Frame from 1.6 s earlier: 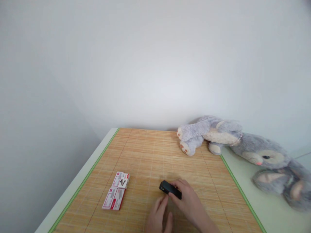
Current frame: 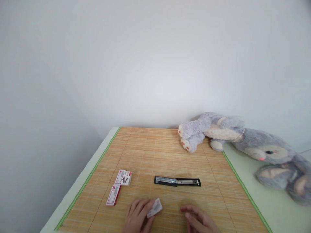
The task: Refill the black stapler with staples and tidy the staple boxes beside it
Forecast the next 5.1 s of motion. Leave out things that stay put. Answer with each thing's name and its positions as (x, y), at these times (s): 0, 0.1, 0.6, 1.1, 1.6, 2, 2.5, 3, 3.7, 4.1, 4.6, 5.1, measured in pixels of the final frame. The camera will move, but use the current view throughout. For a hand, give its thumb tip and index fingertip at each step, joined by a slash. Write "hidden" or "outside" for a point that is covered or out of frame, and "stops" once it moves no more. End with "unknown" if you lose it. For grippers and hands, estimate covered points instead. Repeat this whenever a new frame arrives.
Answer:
black stapler: (176, 182) (176, 182) (176, 182) (176, 182) (176, 182) (176, 182) (176, 182) (182, 190) (183, 191) (184, 191) (174, 190) (171, 189)
white and red staple box with grey picture: (155, 208) (165, 207) (174, 205) (167, 203) (171, 203) (176, 203) (174, 205) stops
left hand: (149, 217)/(155, 200) (159, 214)/(163, 191) (164, 211)/(166, 199) (162, 211)/(163, 198) (163, 211)/(163, 198) (163, 214)/(164, 199) (164, 198)/(162, 191) (168, 197)/(167, 188) (168, 198)/(167, 188) (168, 198)/(167, 189) (168, 198)/(167, 189) (166, 196)/(165, 186)
right hand: (186, 213)/(181, 212) (182, 209)/(178, 214) (185, 216)/(180, 199) (173, 205)/(171, 207) (182, 203)/(181, 206) (190, 213)/(186, 198) (177, 212)/(170, 199) (171, 192)/(167, 192) (174, 197)/(171, 195) (200, 197)/(192, 178) (186, 191)/(182, 182) (170, 194)/(167, 189)

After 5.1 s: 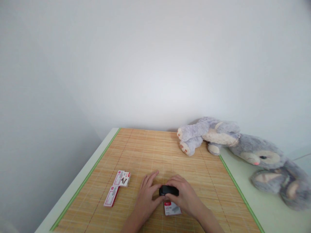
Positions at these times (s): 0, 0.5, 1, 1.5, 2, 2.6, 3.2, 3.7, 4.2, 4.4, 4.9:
black stapler: (169, 191) (179, 187) (178, 194) (176, 195) stops
white and red staple box with grey picture: (172, 208) (175, 211) (169, 203) (169, 201) (169, 201) (169, 201) hidden hidden hidden hidden hidden
red staple box with white label: (119, 178) (119, 178) (119, 178) (119, 178) (119, 178) (160, 193) (170, 201) (170, 202) (170, 202) (170, 202) hidden
red staple box with white label: (111, 196) (111, 196) (111, 196) (111, 196) (111, 196) (111, 196) (111, 196) (111, 197) (162, 196) (166, 197) (168, 200)
left hand: (164, 198)/(164, 188) (164, 222)/(183, 208) (170, 218)/(171, 197) (171, 219)/(172, 188) (120, 177)/(116, 175) (161, 189)/(157, 184) (173, 195)/(168, 192) (116, 196)/(109, 189) (166, 199)/(162, 189) (170, 198)/(165, 190) (169, 197)/(167, 192)
right hand: (168, 195)/(165, 191) (176, 184)/(177, 181) (178, 189)/(179, 194) (178, 191)/(177, 193) (196, 199)/(190, 200) (184, 200)/(181, 193) (178, 200)/(175, 191) (179, 201)/(178, 192) (177, 200)/(177, 190) (178, 200)/(177, 190) (172, 210)/(171, 191)

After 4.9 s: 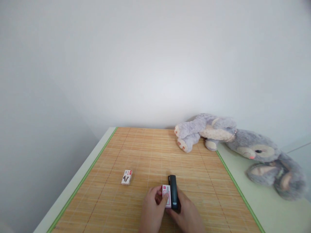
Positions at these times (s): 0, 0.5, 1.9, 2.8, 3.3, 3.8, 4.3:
black stapler: (173, 192) (173, 192) (174, 192) (215, 190) stops
red staple box with white label: (166, 196) (166, 196) (166, 196) (210, 195) stops
small white box with stapler picture: (127, 177) (127, 176) (165, 180) (203, 179) stops
left hand: (167, 193)/(165, 189) (140, 179)/(139, 179) (165, 185)/(161, 174) (196, 187)/(196, 174) (205, 195)/(203, 178) (193, 196)/(196, 180) (157, 194)/(152, 174)
right hand: (170, 206)/(169, 187) (172, 209)/(171, 188) (172, 207)/(170, 183) (217, 208)/(211, 192) (216, 207)/(212, 193) (225, 210)/(220, 185) (170, 201)/(177, 181)

